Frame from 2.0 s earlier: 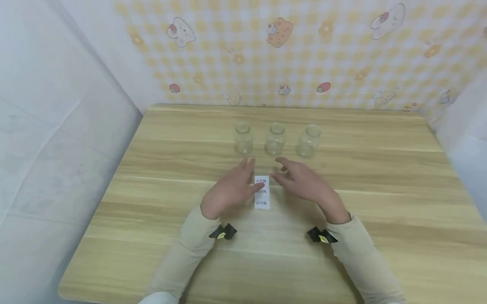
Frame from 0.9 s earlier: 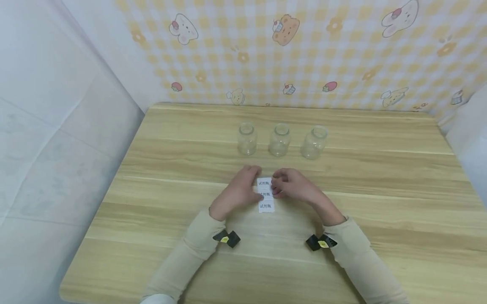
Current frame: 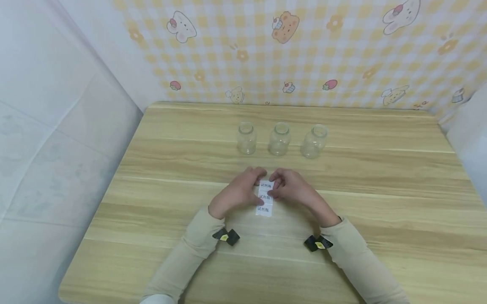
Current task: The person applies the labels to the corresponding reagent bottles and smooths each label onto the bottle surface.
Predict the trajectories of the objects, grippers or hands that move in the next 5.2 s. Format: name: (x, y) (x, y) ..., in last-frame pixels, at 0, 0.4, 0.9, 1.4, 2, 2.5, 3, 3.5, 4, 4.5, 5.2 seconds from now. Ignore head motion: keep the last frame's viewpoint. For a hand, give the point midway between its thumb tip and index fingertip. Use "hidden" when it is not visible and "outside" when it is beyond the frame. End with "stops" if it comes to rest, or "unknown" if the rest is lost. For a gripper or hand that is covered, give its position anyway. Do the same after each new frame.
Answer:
white label backing strip: (265, 198) (268, 199) (266, 185) (275, 187) (280, 185) (278, 186) (278, 188) (275, 188) (266, 191) (260, 214) (257, 218)
white printed label: (266, 186) (268, 186) (268, 171) (276, 170) (279, 168) (278, 169) (280, 170) (276, 171) (256, 161) (251, 156) (271, 170)
white printed label: (265, 198) (268, 198) (266, 185) (274, 187) (279, 185) (278, 188) (277, 188) (274, 188) (265, 192) (259, 214) (257, 217)
left hand: (263, 188) (262, 182) (263, 167) (267, 166) (267, 170) (279, 183) (279, 182) (271, 174) (248, 159) (242, 158) (263, 174)
right hand: (267, 189) (268, 187) (272, 179) (281, 185) (284, 184) (282, 185) (282, 186) (279, 184) (270, 191) (266, 214) (275, 170)

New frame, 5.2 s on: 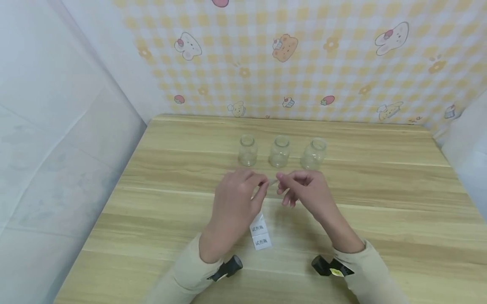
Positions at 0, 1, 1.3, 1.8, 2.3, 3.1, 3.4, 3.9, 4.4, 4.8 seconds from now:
white printed label: (272, 182) (273, 175) (272, 174) (273, 175) (270, 168) (248, 154) stops
left hand: (264, 185) (264, 175) (261, 175) (264, 179) (260, 172) (240, 155) (240, 160) stops
right hand: (275, 182) (280, 177) (279, 178) (279, 176) (274, 170) (252, 155) (251, 160) stops

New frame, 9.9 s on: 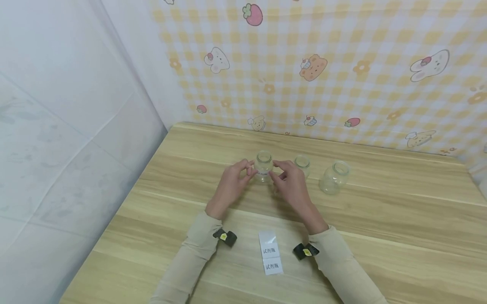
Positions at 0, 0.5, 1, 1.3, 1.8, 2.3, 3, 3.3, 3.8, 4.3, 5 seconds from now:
white label backing strip: (270, 252) (270, 252) (270, 252) (270, 252) (270, 252) (270, 252) (296, 216) (303, 214) (298, 208) (302, 205) (309, 208)
white printed label: (269, 251) (269, 251) (269, 251) (269, 251) (269, 251) (269, 251) (296, 218) (302, 219) (297, 208) (301, 204) (306, 203)
left hand: (250, 174) (252, 175) (252, 177) (249, 175) (237, 200) (258, 229) (284, 198) (292, 197) (284, 191) (293, 201) (306, 218)
right hand: (268, 168) (267, 169) (268, 170) (269, 169) (271, 180) (271, 224) (297, 197) (309, 200) (306, 220) (310, 218) (312, 221)

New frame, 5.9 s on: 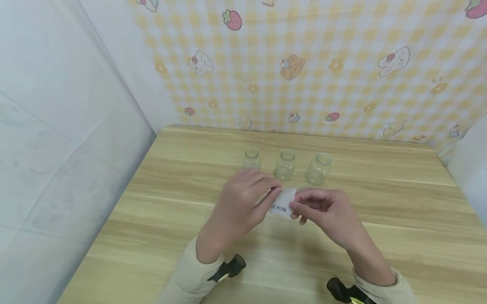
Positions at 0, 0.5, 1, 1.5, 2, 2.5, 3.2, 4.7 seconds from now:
white label backing strip: (284, 200) (275, 203) (275, 223) (274, 242) stops
white printed label: (279, 190) (265, 177) (269, 181) (292, 191) (291, 185) (291, 187) (293, 175) (287, 172)
left hand: (279, 190) (260, 177) (263, 180) (287, 197) (281, 184) (281, 186) (284, 177) (279, 174)
right hand: (289, 207) (278, 213) unknown

